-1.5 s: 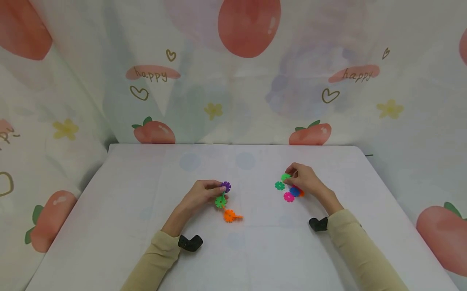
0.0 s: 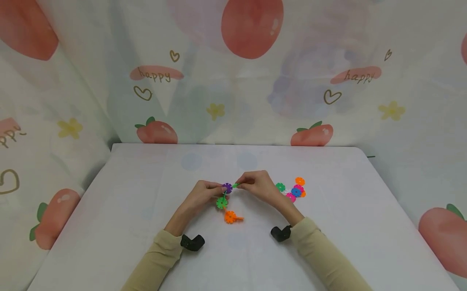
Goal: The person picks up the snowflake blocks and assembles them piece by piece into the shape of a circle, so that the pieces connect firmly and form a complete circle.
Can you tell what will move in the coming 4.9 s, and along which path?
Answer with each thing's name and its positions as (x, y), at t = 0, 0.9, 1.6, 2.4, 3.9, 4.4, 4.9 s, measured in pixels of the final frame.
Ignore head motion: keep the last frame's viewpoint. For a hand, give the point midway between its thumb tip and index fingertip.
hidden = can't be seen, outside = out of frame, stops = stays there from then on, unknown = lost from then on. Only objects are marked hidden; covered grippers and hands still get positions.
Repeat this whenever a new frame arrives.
light green snowflake block: (235, 185) (230, 180) (227, 184) (227, 184) (228, 186) (227, 185) (222, 184)
teal green snowflake block: (280, 187) hidden (280, 187) (275, 185) (235, 181) (232, 180) (226, 176)
right hand: (245, 186) (253, 178) (289, 185) (285, 184) (244, 178) (241, 176) (261, 179)

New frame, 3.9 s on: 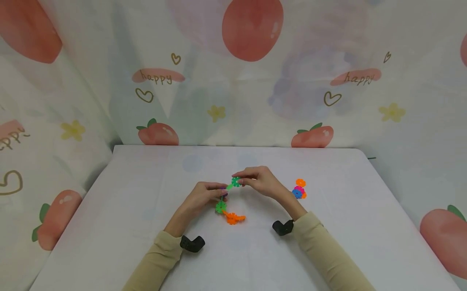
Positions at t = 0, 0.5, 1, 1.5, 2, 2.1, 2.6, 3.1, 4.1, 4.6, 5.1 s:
light green snowflake block: (229, 187) (228, 186) (223, 185) (220, 189) (219, 192) stops
teal green snowflake block: (236, 182) (233, 182) (227, 177) (222, 181) (221, 183) stops
pink snowflake block: (291, 199) (291, 199) (291, 199) (291, 199) (291, 199) (291, 199) (274, 191) (254, 186) (233, 180) stops
right hand: (245, 180) (242, 177) (262, 180) (288, 189) (299, 199) (299, 198) (282, 193) (262, 184) (242, 180) stops

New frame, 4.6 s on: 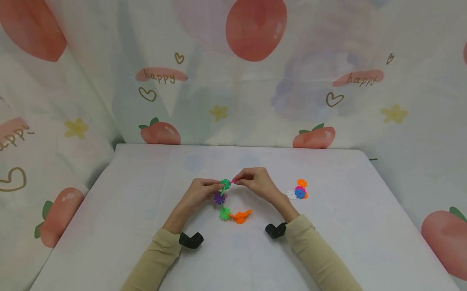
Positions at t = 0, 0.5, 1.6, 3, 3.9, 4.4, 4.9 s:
pink snowflake block: (234, 181) (232, 181) (223, 179) (224, 180) stops
white snowflake block: (291, 195) (291, 195) hidden (270, 184) (237, 174) (231, 176) (230, 177)
right hand: (243, 181) (241, 182) (281, 183) (276, 186) (244, 174) (240, 174) (238, 174)

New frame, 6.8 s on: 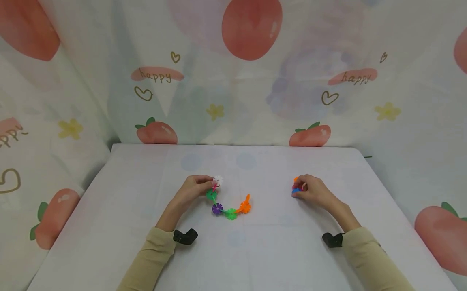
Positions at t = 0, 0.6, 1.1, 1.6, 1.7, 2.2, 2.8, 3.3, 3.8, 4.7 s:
chain of snowflake blocks: (231, 214) (232, 214) (231, 214) (232, 215) (231, 215) (231, 216) (237, 212) stops
light green snowflake block: (214, 201) (214, 202) (214, 202) (215, 203) (215, 203) (214, 204) (219, 204) (220, 209) stops
teal green snowflake block: (211, 195) (211, 196) (211, 196) (213, 196) (212, 196) (211, 197) (215, 197) (215, 203) stops
pink snowflake block: (214, 186) (214, 186) (214, 186) (216, 187) (215, 187) (215, 187) (217, 188) (214, 194) stops
white snowflake block: (217, 181) (218, 181) (218, 182) (219, 182) (219, 183) (218, 184) (219, 182) (216, 190) stops
blue snowflake block: (296, 191) (273, 184) (247, 181) (228, 180) (227, 180) (226, 180) (224, 177) (221, 181) stops
right hand: (301, 192) (282, 184) (257, 181) (240, 181) (238, 181) (237, 181) (238, 176) (265, 178) (294, 184) (306, 187)

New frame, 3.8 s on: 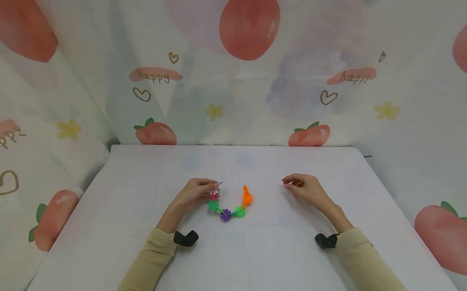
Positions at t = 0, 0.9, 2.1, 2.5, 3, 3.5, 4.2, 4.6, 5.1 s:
pink snowflake block: (296, 188) (296, 188) (237, 177) (227, 180) (227, 180) (228, 181) (224, 181) (226, 181) (221, 180)
right hand: (293, 184) (305, 187) (246, 176) (236, 180) (235, 179) (235, 180) (233, 181) (235, 180) (256, 174)

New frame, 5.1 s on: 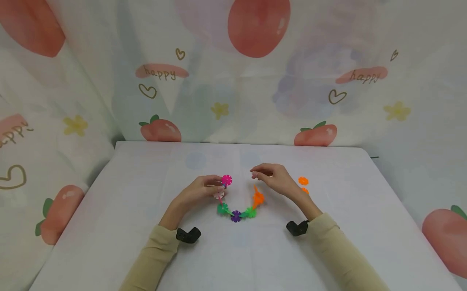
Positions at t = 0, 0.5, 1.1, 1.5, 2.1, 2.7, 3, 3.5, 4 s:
pink snowflake block: (227, 179) (221, 184) stops
orange snowflake block: (305, 191) (304, 191) (302, 192) (289, 191) (258, 179) (236, 180) (231, 182) stops
right hand: (261, 173) (293, 184) (310, 192) (298, 187) (268, 177) (247, 180) (242, 182) (240, 184) (241, 180)

